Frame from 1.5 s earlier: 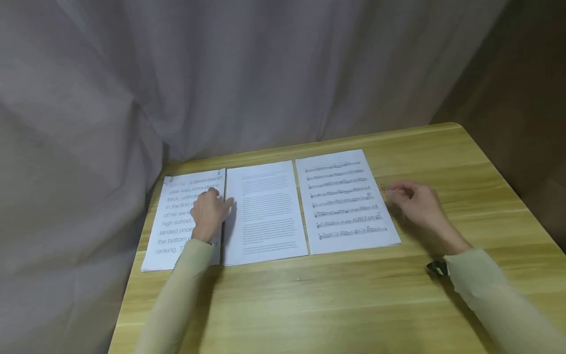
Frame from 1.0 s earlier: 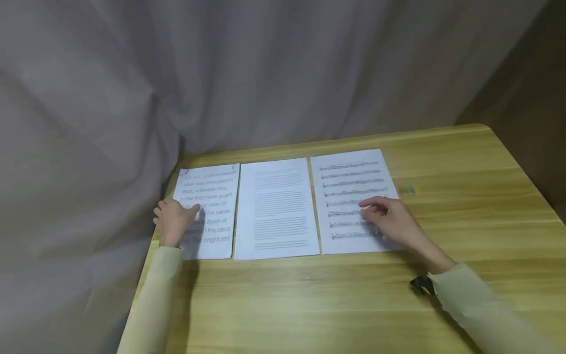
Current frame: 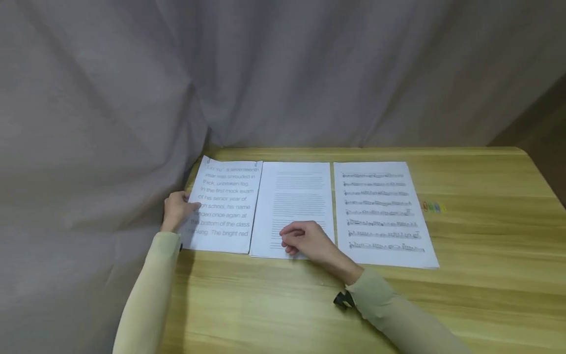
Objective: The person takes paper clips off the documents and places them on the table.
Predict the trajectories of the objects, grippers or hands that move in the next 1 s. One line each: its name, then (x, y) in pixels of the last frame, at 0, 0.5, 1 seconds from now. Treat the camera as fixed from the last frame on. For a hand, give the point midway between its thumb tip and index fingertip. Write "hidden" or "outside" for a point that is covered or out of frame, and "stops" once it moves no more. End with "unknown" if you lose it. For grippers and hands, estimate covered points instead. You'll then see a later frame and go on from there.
large-print text document: (221, 206) (214, 202) (214, 193)
blue paper clip: (256, 164) (252, 165) (257, 137)
red paper clip: (209, 160) (203, 146) (177, 128)
left hand: (206, 202) (194, 196) (189, 196)
right hand: (292, 237) (304, 228) (329, 215)

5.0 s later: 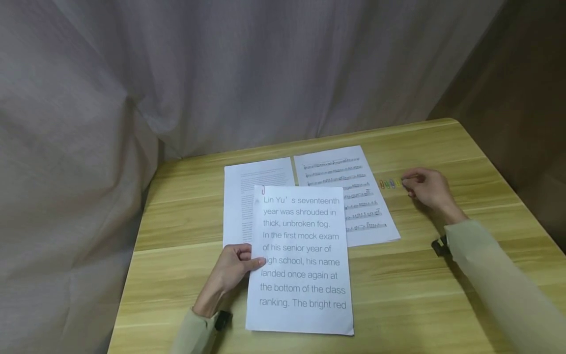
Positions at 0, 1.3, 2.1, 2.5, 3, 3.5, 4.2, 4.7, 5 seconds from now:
large-print text document: (299, 257) (305, 261) (310, 271) (310, 271) stops
red paper clip: (263, 190) (270, 191) (279, 195) (280, 196) (283, 196) (284, 197) (286, 195) (288, 192) (289, 189)
left hand: (274, 257) (280, 259) (284, 266) (285, 268) (287, 268) stops
right hand: (411, 179) (374, 167) (287, 195) (287, 197) (289, 196) (290, 196) (293, 196) (295, 193) (297, 188)

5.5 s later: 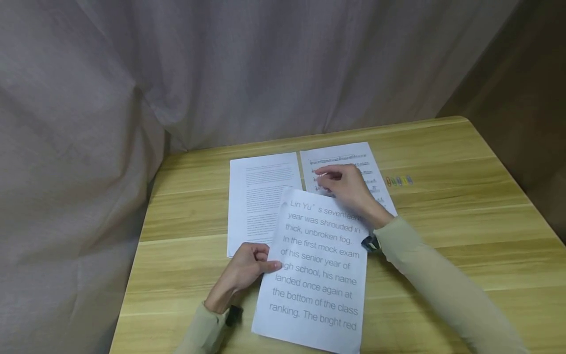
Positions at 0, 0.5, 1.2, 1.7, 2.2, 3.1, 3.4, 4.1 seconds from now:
large-print text document: (315, 266) (309, 264) (300, 260) (286, 252) (263, 243) (219, 231) (198, 223) (185, 212)
red paper clip: (317, 176) (361, 173) (406, 173) (413, 177) stops
left hand: (290, 264) (283, 261) (277, 257) (263, 253) (241, 247) (197, 235) (178, 227) (163, 212)
right hand: (326, 176) (368, 173) (412, 172) (422, 174) (421, 173) (422, 170) (418, 178) (427, 193)

